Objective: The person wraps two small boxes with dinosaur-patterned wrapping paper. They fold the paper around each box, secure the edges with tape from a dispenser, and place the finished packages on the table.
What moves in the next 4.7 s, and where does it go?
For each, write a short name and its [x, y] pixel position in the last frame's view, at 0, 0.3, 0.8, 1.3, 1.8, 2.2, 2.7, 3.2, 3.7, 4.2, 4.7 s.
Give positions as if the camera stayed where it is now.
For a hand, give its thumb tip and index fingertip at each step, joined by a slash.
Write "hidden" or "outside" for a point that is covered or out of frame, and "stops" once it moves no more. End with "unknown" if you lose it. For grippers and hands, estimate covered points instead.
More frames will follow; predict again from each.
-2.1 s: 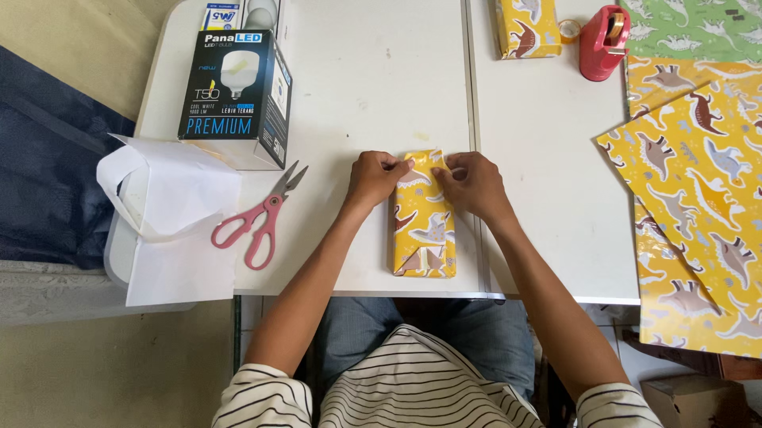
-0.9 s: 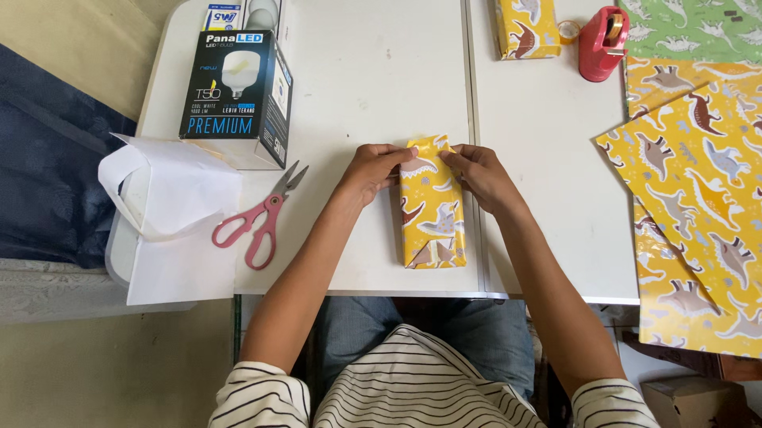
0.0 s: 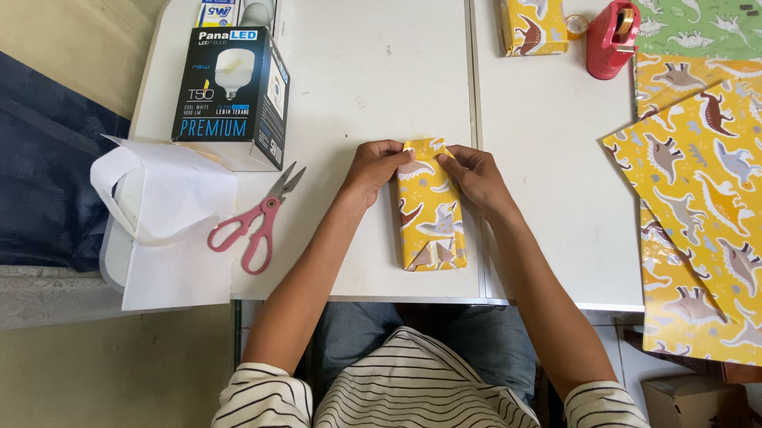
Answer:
left hand: [412, 153]/[411, 154] [413, 159]/[413, 158] [418, 166]/[414, 160] [410, 165]/[404, 159] [412, 158]/[408, 156] [415, 146]/[413, 148] [417, 143]/[415, 144] [419, 154]/[412, 137] [419, 164]/[414, 156] stops
right hand: [442, 155]/[433, 155] [442, 153]/[435, 156] [444, 166]/[456, 161] [443, 161]/[452, 166] stops

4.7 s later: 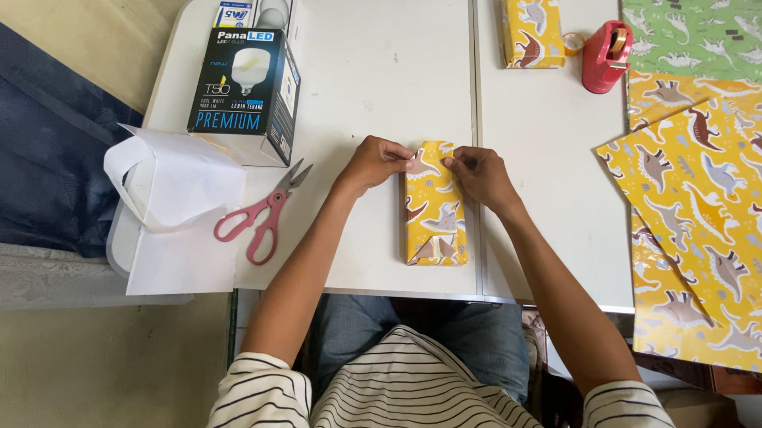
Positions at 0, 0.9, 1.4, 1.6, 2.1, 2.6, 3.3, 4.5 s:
box wrapped in yellow dinosaur paper: [436, 204] [434, 214] [438, 217] [435, 218] [435, 219] [435, 214] [436, 215] [437, 220]
left hand: [412, 166]/[411, 158] [407, 167]/[420, 161] [408, 176]/[428, 171] [404, 203]/[420, 174] [419, 204]/[429, 183] [423, 169]/[396, 147] [424, 174]/[409, 171] [412, 183]/[425, 172]
right hand: [446, 160]/[450, 167] [467, 183]/[437, 162] [448, 184]/[440, 165] [445, 191]/[437, 174] [449, 201]/[440, 184] [435, 176]/[446, 162] [430, 176]/[450, 159] [436, 179]/[435, 169]

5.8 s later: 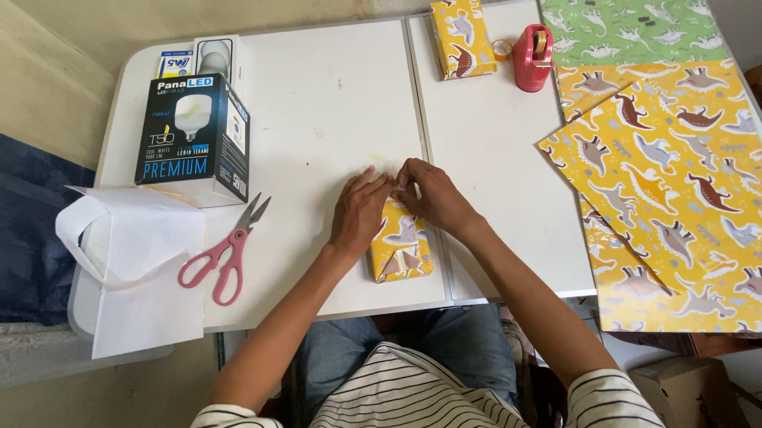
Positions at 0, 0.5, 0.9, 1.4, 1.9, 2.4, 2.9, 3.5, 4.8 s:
piece of clear tape: hidden hidden hidden hidden hidden hidden hidden [550, 75] [543, 93]
left hand: [379, 206]/[389, 182] [422, 231]/[395, 180] stops
right hand: [397, 194]/[406, 185] [406, 191]/[401, 186] [491, 126]/[488, 117] [563, 67]/[562, 69] [553, 64]/[556, 80] [567, 68]/[560, 75] [562, 71]/[555, 83] [557, 74]/[558, 95] [549, 83]/[547, 91]

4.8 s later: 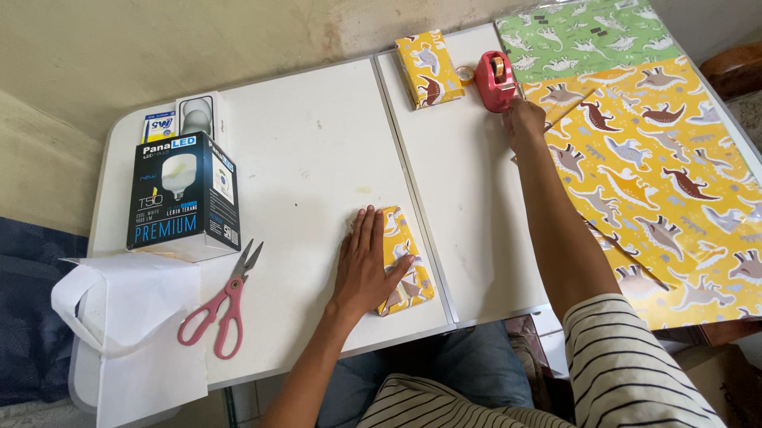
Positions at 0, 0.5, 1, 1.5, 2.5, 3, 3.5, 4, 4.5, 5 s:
piece of clear tape: [508, 102] [495, 105] [390, 202] [379, 210] [383, 214] [381, 216] [381, 219] [383, 222] [381, 219] hidden
left hand: [411, 260]/[377, 213] [413, 258]/[376, 211] [412, 254]/[376, 215] [412, 252]/[359, 200] [371, 237]/[371, 213] [368, 243]/[369, 218] [366, 238]/[372, 220] [368, 242]/[371, 222] [373, 234]/[371, 209] [380, 245]/[376, 218]
right hand: [512, 93]/[512, 100] [498, 109]/[496, 109] [395, 205]/[388, 204] [382, 207]/[381, 210] [386, 211]/[397, 214] [386, 214]/[395, 219] [381, 221]/[402, 226] [383, 226]/[403, 223] [385, 230]/[385, 213] [388, 232]/[376, 209]

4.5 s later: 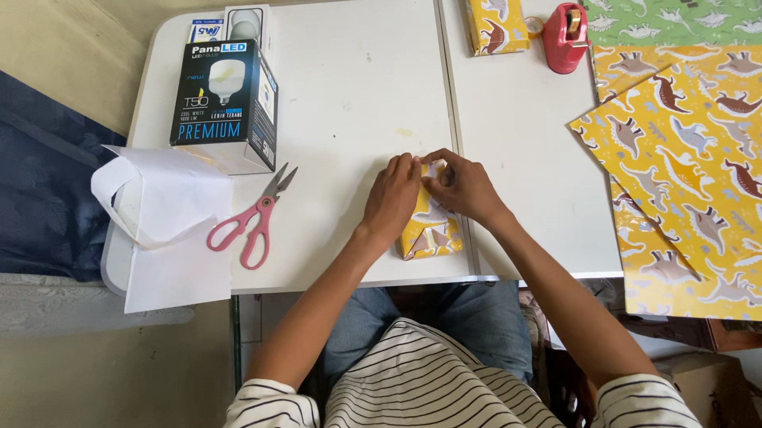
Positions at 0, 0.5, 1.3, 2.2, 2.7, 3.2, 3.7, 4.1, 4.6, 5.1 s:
box wrapped in yellow dinosaur paper: [426, 210] [430, 211] [430, 211] [425, 212] [421, 209] [424, 194] [454, 119] [455, 28] [456, 4] [448, 4]
left hand: [411, 185]/[415, 159] [417, 196]/[419, 168] [416, 191]/[410, 164] [415, 187]/[396, 163] [395, 159]/[377, 137] [413, 156]/[399, 140] [445, 162]/[428, 132] [449, 56]/[429, 35] [450, 54]/[427, 12] [425, 74]/[417, 45]
right hand: [425, 182]/[428, 165] [429, 185]/[421, 159] [427, 187]/[417, 156] [424, 242]/[446, 171] [440, 239]/[431, 190] [450, 224]/[444, 199] [474, 148]/[465, 134] [464, 56]/[475, 33] [480, 36]/[478, 19] [472, 53]/[472, 31]

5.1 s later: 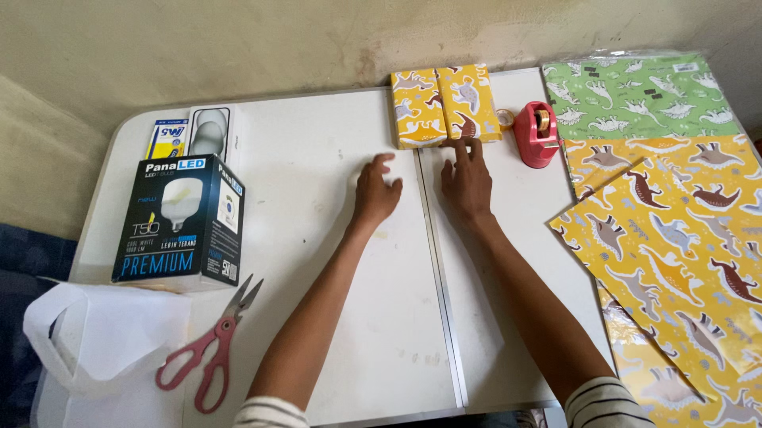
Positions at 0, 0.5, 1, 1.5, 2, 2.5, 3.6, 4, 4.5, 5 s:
white smartphone box: [210, 134] [210, 134] [195, 134] [230, 128] [253, 130] [269, 147] [406, 297] [421, 307] [410, 304] [409, 298]
left hand: [401, 178]/[393, 151] [375, 235]/[375, 233] [369, 236]/[366, 239] [370, 231]/[370, 234] [269, 198]/[254, 185] [276, 161]/[260, 166] [412, 370]/[373, 326] [434, 361]/[425, 323] [409, 357]/[394, 321] [402, 367]/[402, 340]
right hand: [448, 163]/[447, 145] [358, 192]/[343, 178] [250, 166]/[212, 144] [251, 175]/[251, 137] [273, 175]/[265, 142] [302, 171]/[283, 158] [411, 270]/[422, 237] [534, 221]/[535, 205] [575, 157]/[580, 151] [587, 285]/[617, 255]

